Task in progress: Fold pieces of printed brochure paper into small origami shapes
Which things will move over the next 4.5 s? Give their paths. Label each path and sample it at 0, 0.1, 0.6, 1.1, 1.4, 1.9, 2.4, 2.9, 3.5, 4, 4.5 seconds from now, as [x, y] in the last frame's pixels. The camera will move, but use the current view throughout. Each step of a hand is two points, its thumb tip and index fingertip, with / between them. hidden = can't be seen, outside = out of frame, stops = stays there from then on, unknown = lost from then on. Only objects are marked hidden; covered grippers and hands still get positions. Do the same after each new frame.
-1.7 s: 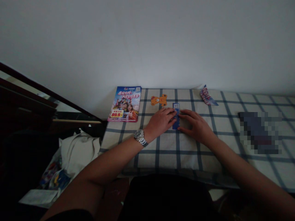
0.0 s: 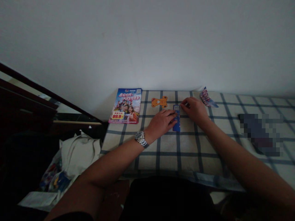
folded blue multicolored brochure paper: [177, 118] [177, 118] [176, 118] [176, 118] [172, 112] [171, 114] [172, 114] [173, 115] [174, 112] [174, 113] [175, 115]
left hand: [177, 122]/[178, 115] [177, 122]/[178, 116] [176, 122]/[178, 116] [182, 133]/[180, 122] [176, 124]/[175, 117] [170, 119]/[172, 112] [170, 119]/[173, 114] [171, 118]/[172, 117] [169, 115]/[171, 113] [170, 117]/[173, 114] [170, 120]/[173, 118]
right hand: [182, 105]/[182, 106] [181, 108]/[180, 109] [180, 114]/[177, 111] [180, 114]/[176, 112] [180, 115]/[177, 112] [179, 118]/[177, 117] [178, 118]/[175, 117] [179, 117]/[176, 116] [178, 120]/[173, 115] [177, 120]/[172, 116] [179, 120]/[173, 119]

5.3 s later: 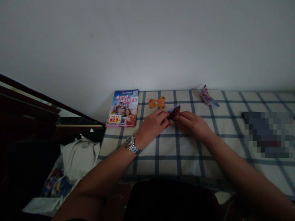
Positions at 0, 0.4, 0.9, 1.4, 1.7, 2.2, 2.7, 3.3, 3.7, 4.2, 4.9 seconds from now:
left hand: [166, 119]/[169, 118] [167, 119]/[171, 119] [167, 121]/[169, 122] [165, 118]/[166, 120] [165, 118]/[167, 119] [166, 117]/[170, 113] [165, 117]/[168, 113] [167, 118]/[169, 114] [168, 118]/[170, 113] [167, 119]/[170, 113] [167, 117]/[172, 111]
right hand: [177, 123]/[172, 120] [175, 124]/[171, 121] [177, 124]/[171, 122] [177, 125]/[174, 123] [178, 123]/[173, 122] [178, 123]/[175, 121] [178, 121]/[178, 116] [180, 117]/[176, 111] [179, 119]/[175, 112] [180, 119]/[175, 112] [183, 115]/[177, 112]

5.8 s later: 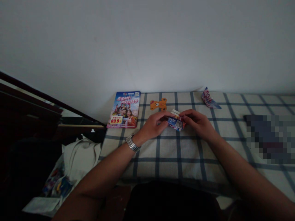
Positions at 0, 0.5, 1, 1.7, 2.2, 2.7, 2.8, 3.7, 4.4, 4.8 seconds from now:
folded blue multicolored brochure paper: [176, 121] [174, 126] [175, 126] [177, 126] [177, 125] [177, 125] [178, 125] [177, 129] [174, 121] [175, 122]
left hand: [169, 122]/[175, 118] [171, 116]/[169, 119] [171, 117]/[167, 120] [174, 120]/[170, 122] [174, 119]/[170, 122] [171, 118]/[171, 120] [171, 119]/[172, 119] [175, 124]/[176, 121] [168, 118]/[167, 113] [171, 122]/[173, 116]
right hand: [183, 117]/[180, 116] [182, 124]/[177, 123] [182, 121]/[180, 115] [181, 119]/[179, 116] [181, 119]/[180, 116] [181, 118]/[180, 115] [181, 118]/[180, 115] [180, 121]/[177, 117] [180, 119]/[180, 113] [182, 119]/[179, 114]

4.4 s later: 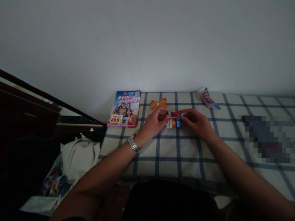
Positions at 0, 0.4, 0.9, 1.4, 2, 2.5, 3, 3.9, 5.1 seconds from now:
left hand: [168, 118]/[167, 113] [171, 122]/[173, 116] [173, 122]/[173, 117] [170, 120]/[171, 115] [169, 118]/[169, 115] [169, 119]/[170, 116] [171, 120]/[172, 117] [168, 118]/[170, 112] [167, 117]/[169, 115]
right hand: [180, 119]/[180, 113] [181, 118]/[179, 114] [181, 118]/[180, 113] [178, 122]/[176, 114] [180, 121]/[173, 115] [178, 122]/[173, 118] [182, 121]/[178, 122] [181, 120]/[181, 119] [181, 122]/[178, 113]

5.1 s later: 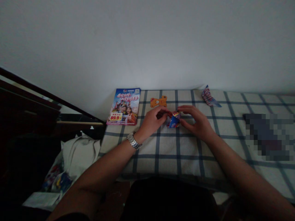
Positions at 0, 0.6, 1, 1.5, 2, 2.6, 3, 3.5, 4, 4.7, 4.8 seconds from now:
left hand: [167, 115]/[169, 113] [169, 114]/[170, 111] [174, 121]/[173, 113] [170, 118]/[171, 114] [170, 117]/[170, 114] [169, 116]/[170, 114] [169, 117]/[170, 113] [170, 117]/[171, 115] [168, 118]/[172, 116] stops
right hand: [181, 120]/[178, 111] [178, 120]/[177, 113] [178, 120]/[176, 113] [177, 119]/[175, 112] [176, 120]/[175, 113] [179, 119]/[172, 114] [178, 120]/[172, 115] [179, 120]/[174, 117] [180, 118]/[176, 116] [178, 120]/[176, 119] [178, 120]/[176, 119]

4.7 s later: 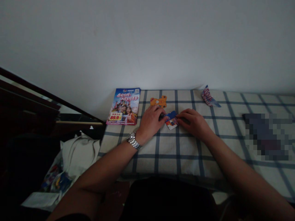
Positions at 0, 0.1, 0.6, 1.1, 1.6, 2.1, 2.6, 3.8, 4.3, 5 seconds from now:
folded blue multicolored brochure paper: [171, 120] [171, 120] [172, 124] [172, 124] [174, 120] [176, 120] [175, 120] [175, 119] [175, 119] [177, 125]
left hand: [167, 118]/[165, 116] [167, 118]/[165, 116] [168, 119]/[168, 117] [169, 120]/[168, 117] [169, 118]/[170, 114] [172, 117]/[171, 113] [173, 116]/[171, 115] [172, 114]/[171, 115] [171, 112]/[169, 117] [173, 118]/[173, 119]
right hand: [178, 120]/[176, 119] [178, 120]/[176, 119] [178, 119]/[176, 115] [178, 119]/[176, 113] [180, 116]/[179, 113] [182, 115]/[184, 113] [181, 116]/[181, 112] [183, 114]/[183, 115] [183, 114]/[182, 115] [180, 117]/[179, 118]

